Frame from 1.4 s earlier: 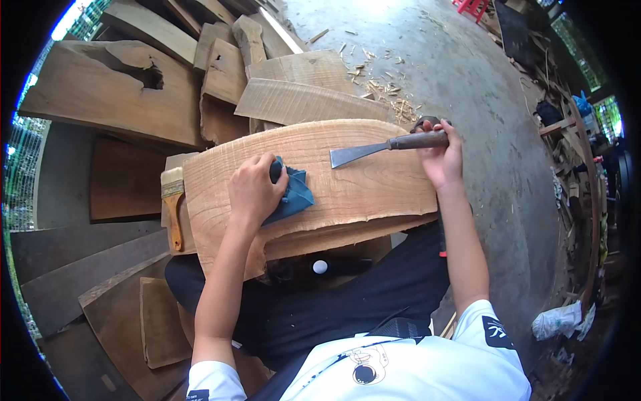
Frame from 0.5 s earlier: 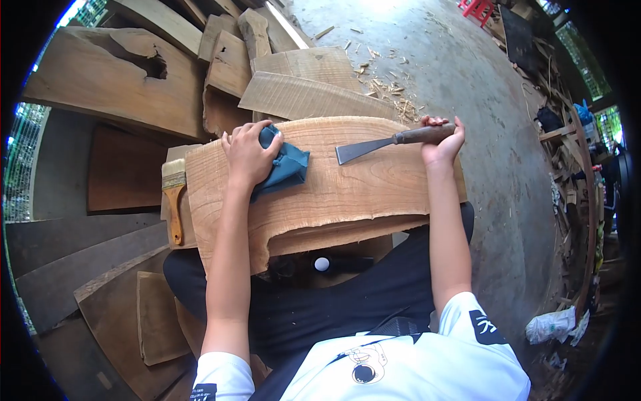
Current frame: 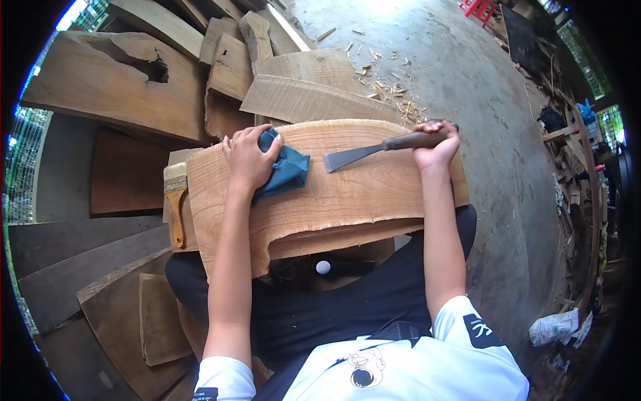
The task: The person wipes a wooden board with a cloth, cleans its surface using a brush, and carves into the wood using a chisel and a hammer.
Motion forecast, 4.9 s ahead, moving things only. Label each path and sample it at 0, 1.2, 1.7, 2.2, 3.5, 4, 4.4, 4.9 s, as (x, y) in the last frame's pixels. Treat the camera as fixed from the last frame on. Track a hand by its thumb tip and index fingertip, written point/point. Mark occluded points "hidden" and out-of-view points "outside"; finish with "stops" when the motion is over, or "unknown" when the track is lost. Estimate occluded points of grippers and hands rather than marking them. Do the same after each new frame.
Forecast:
chisel with wooden handle: (385, 145) (394, 129) (395, 129) (396, 128) (392, 144) (377, 147) (390, 148) (381, 199)
right hand: (444, 120)/(441, 128) (453, 109)/(447, 117) (450, 109)/(445, 116) (451, 104)/(443, 110) (433, 129)/(437, 137) (422, 129)/(426, 137) (433, 131)/(437, 141) (404, 238)/(401, 204)

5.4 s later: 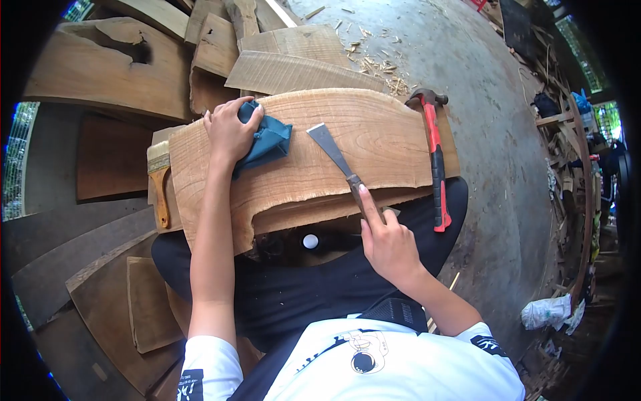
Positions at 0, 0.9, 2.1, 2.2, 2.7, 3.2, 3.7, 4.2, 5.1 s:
chisel with wooden handle: (353, 178) (339, 172) (326, 153) (327, 155) (325, 153) (327, 156) (325, 153) (327, 147) (331, 165)
right hand: (364, 225)/(365, 186) (349, 222)/(352, 182) (334, 199)/(339, 161) (333, 204)/(341, 164) (330, 198)/(339, 159) (334, 196)/(342, 158) (332, 197)/(340, 159) (337, 189)/(342, 151) (339, 205)/(345, 167)

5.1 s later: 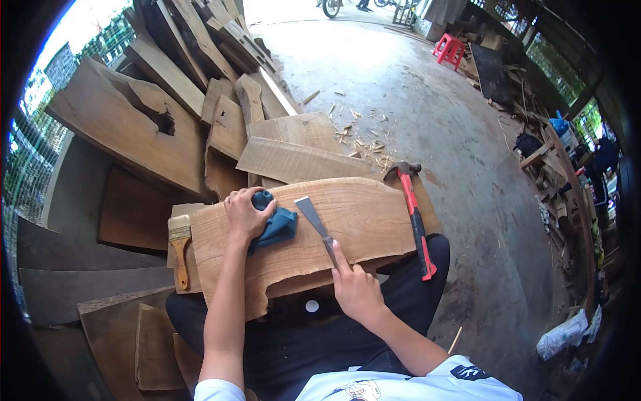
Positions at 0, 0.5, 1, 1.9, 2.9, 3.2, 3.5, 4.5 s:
chisel with wooden handle: (327, 239) (325, 231) (330, 240) (322, 241) (320, 229) (316, 227) (314, 230) (292, 242)
left hand: (274, 202)/(262, 191) (275, 203)/(262, 191) (273, 200)/(262, 190) (271, 198)/(261, 191) (270, 198)/(260, 189) (270, 199)/(260, 189) (269, 199)/(260, 189) (287, 232)/(261, 214)
right hand: (334, 270)/(338, 240) (332, 264)/(334, 234) (333, 271)/(337, 239) (330, 275)/(335, 243) (325, 259)/(329, 229) (322, 259)/(326, 227) (324, 266)/(325, 232) (292, 283)/(297, 244)

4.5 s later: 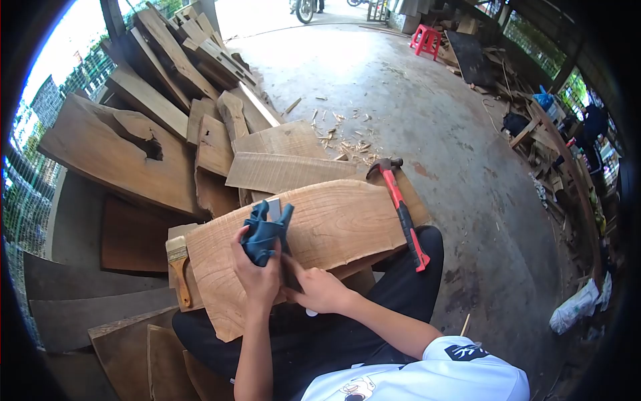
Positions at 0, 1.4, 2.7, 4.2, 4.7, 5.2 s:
chisel with wooden handle: (281, 251) (266, 266) (289, 241) (299, 238) (306, 239) (313, 245)
teal cloth: (264, 235) (341, 238) (327, 238) (329, 239) stops
left hand: (274, 241)/(248, 227) (262, 300)/(254, 285) (293, 272)/(281, 244) (304, 269)/(292, 243) (312, 272)/(298, 245) (318, 275)/(306, 249)
right hand: (286, 290)/(287, 252) (351, 218)/(350, 206) (326, 225)/(324, 214) (328, 225)/(331, 222) stops

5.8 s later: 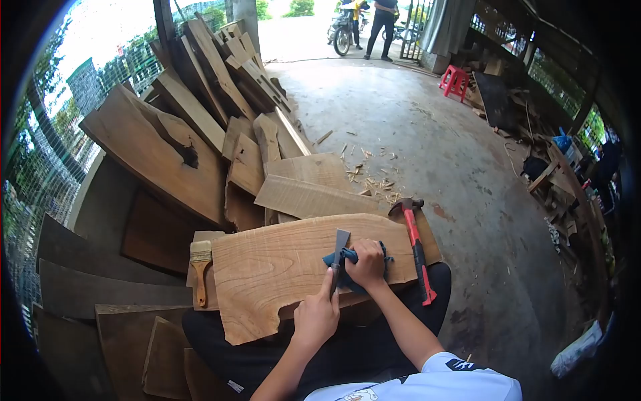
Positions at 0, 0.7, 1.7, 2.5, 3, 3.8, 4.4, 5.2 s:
chisel with wooden handle: (335, 266) (339, 266) (338, 256) (336, 260) (335, 261) (285, 282) (254, 300) (271, 279)
left hand: (337, 293)/(329, 269) (340, 293)/(332, 269) (338, 284)/(333, 260) (336, 290)/(331, 266) (333, 288)/(329, 264) (287, 314)/(270, 288) (288, 342)/(262, 313) (318, 294)/(305, 298)

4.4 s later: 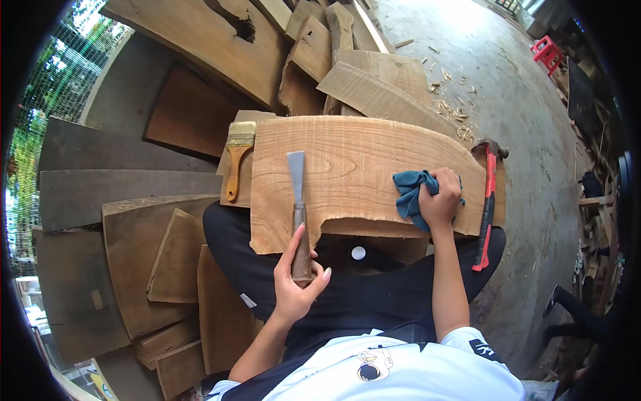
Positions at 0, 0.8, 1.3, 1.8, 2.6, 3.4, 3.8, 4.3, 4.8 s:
chisel with wooden handle: (299, 209) (328, 185) (323, 176) (322, 188) (309, 175) (323, 176) (285, 179) (279, 173) (279, 173)
left hand: (328, 271)/(305, 226) (381, 219)/(365, 220) (370, 204)/(361, 204) (360, 224)/(353, 221) (349, 210)/(342, 205) (366, 221)/(353, 211) (276, 216)/(294, 196) (243, 186)/(246, 161) (221, 171)/(210, 179)

